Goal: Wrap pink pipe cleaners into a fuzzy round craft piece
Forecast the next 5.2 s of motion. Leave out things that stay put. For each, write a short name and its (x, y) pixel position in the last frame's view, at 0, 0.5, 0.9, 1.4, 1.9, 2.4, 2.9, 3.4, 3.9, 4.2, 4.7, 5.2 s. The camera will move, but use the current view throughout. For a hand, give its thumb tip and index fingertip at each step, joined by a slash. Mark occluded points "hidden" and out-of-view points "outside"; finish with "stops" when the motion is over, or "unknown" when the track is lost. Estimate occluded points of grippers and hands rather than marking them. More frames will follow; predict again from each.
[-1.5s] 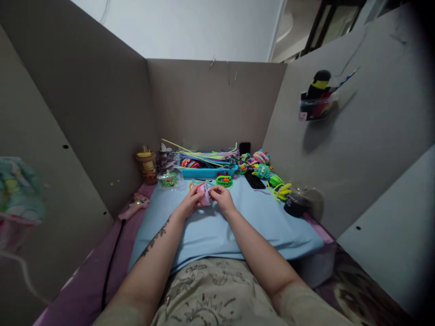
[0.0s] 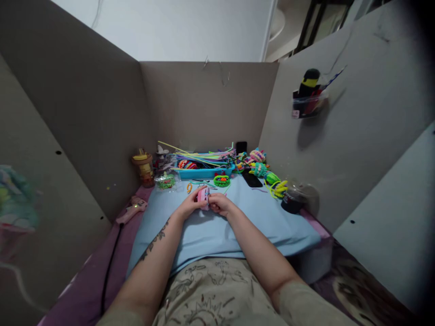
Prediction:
left hand: (208, 203)/(207, 187) (206, 196)/(204, 185) (205, 193)/(202, 185) (205, 194)/(203, 185) (201, 192)/(198, 182) (197, 189)/(196, 183) (199, 193)/(198, 188) (205, 196)/(205, 198) (201, 194)/(200, 193) stops
right hand: (207, 202)/(211, 202) (205, 204)/(205, 202) (204, 193)/(206, 199) (205, 193)/(205, 190) (202, 200)/(200, 195) (206, 199)/(200, 197) (208, 197)/(202, 195) (206, 198)/(203, 196) (206, 197)/(201, 197) (204, 198)/(202, 197) stops

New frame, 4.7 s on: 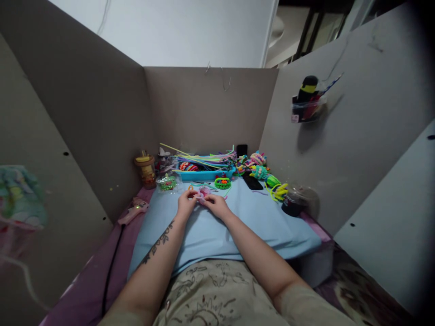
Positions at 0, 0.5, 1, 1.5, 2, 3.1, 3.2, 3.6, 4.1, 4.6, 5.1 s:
right hand: (201, 200)/(201, 202) (201, 199)/(201, 201) (205, 199)/(205, 200) (204, 200)/(201, 198) (208, 197)/(205, 198) (214, 192)/(209, 189) (212, 194)/(207, 190) (208, 195)/(207, 197) (209, 193)/(209, 194) (208, 196)/(208, 198) (211, 194)/(210, 196)

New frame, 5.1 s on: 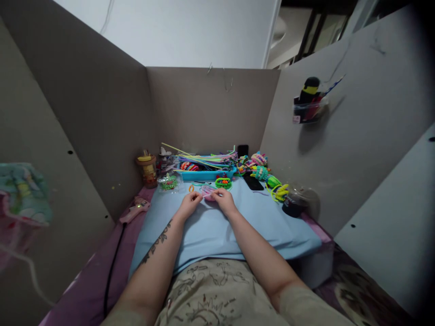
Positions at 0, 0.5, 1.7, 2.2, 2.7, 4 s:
left hand: (203, 196)/(202, 200) (200, 197)/(200, 199) (199, 196)/(200, 198) (198, 193)/(197, 190) (198, 192)/(199, 189) (203, 197)/(202, 192)

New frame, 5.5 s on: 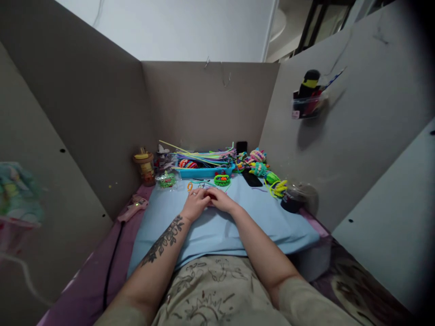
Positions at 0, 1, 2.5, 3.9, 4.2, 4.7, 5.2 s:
left hand: (209, 201)/(209, 201) (208, 201)/(208, 202) (201, 193)/(200, 196) (204, 195)/(203, 194) stops
right hand: (209, 201)/(203, 198) (211, 196)/(206, 193) (208, 195)/(209, 192) (204, 195)/(209, 193) (209, 192)/(210, 188) stops

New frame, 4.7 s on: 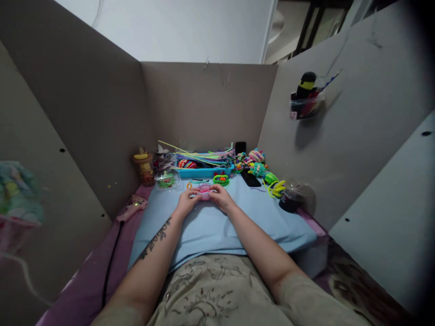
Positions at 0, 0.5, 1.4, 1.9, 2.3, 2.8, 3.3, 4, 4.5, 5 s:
left hand: (202, 196)/(201, 195) (203, 196)/(202, 196) (201, 193)/(197, 185) (205, 195)/(204, 187) (204, 198)/(206, 188) (205, 196)/(204, 188) (201, 195)/(203, 192) (199, 190)/(200, 192) stops
right hand: (208, 194)/(211, 189) (208, 196)/(210, 189) (205, 195)/(207, 197) (205, 196)/(205, 199) (206, 196)/(206, 199) (206, 196)/(207, 199) (209, 200)/(207, 202) (204, 199)/(203, 190) (204, 199)/(205, 193) (205, 200)/(203, 195)

